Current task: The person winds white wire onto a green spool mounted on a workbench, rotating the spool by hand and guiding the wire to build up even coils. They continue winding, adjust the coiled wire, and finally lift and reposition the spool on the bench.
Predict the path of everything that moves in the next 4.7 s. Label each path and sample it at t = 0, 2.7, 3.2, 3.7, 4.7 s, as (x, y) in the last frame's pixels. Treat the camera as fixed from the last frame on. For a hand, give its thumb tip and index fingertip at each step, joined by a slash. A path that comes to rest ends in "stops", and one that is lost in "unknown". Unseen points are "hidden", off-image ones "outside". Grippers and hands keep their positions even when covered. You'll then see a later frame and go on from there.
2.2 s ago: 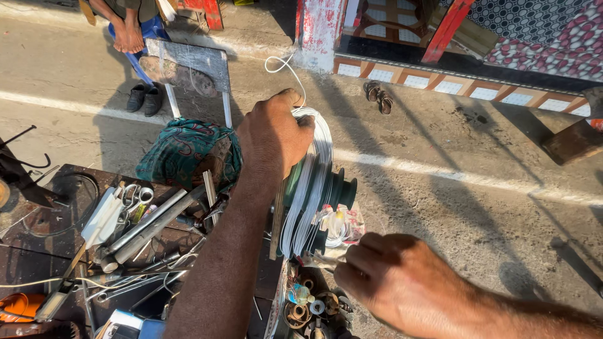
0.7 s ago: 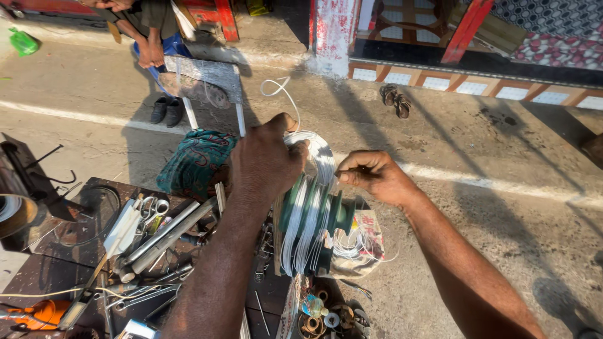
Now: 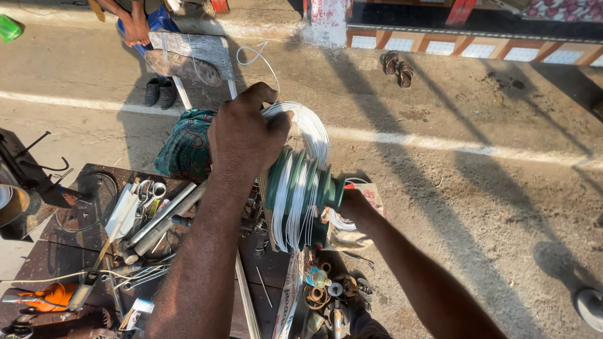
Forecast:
right hand: (324, 197)/(327, 204) (327, 196)/(332, 207) (336, 195)/(338, 192) (311, 264)/(320, 270) (319, 247)/(322, 245)

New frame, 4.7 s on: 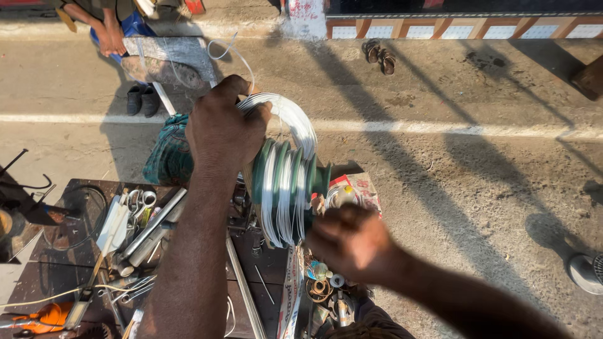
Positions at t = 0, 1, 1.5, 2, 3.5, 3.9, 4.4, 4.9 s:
right hand: (315, 239)/(318, 237) (328, 143)/(334, 138) (314, 250)/(316, 245) (313, 236)/(317, 242) (316, 257)/(326, 251) (326, 119)/(342, 120) (312, 273)/(316, 271) (314, 198)/(321, 204)

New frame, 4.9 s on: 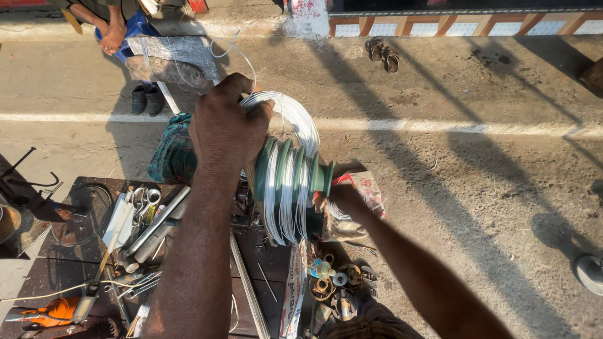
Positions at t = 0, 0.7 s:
right hand: (317, 196)/(323, 202) (324, 159)/(330, 170)

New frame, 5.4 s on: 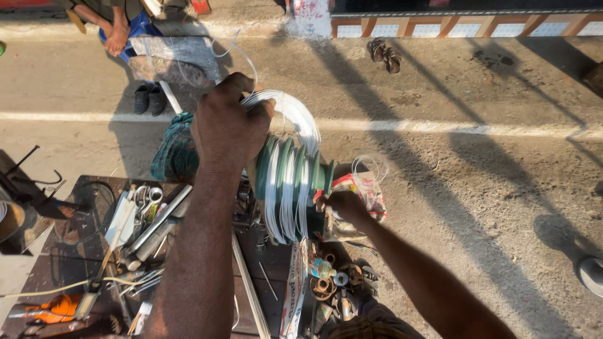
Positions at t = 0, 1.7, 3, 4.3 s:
right hand: (316, 199)/(329, 205) (315, 235)/(319, 240) (326, 141)/(341, 143) (312, 273)/(316, 269)

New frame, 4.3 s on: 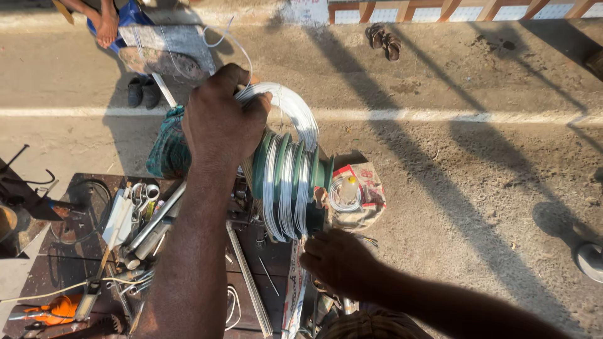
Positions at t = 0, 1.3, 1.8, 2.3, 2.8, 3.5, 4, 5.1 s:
right hand: (312, 269)/(316, 265) (313, 218)/(319, 221) (320, 137)/(333, 136) (310, 271)/(317, 270) (321, 189)/(325, 189) (319, 140)/(342, 134) (317, 238)/(321, 249) (319, 245)/(317, 235)

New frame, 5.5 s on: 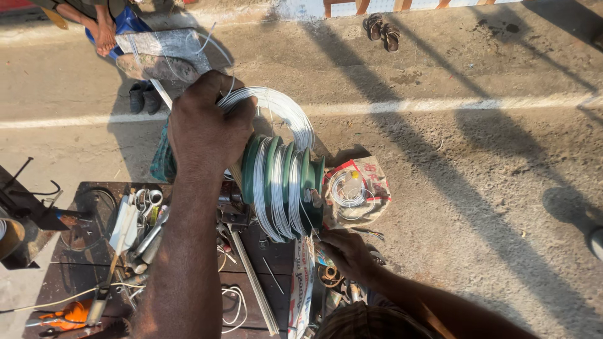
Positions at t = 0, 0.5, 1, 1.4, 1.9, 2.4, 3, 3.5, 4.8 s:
left hand: (249, 101)/(239, 95) (245, 103)/(236, 94) (242, 102)/(233, 96) (241, 104)/(232, 98) (244, 103)/(234, 96) (246, 103)/(233, 92) (250, 101)/(235, 91) (245, 93)/(228, 81) (245, 101)/(236, 95)
right hand: (322, 244)/(319, 238) (313, 249)/(310, 239) (314, 247)/(315, 241) (313, 254)/(311, 234) (317, 234)/(310, 216) (305, 134)/(301, 132) outside (338, 333)/(343, 330) (309, 204)/(312, 208)

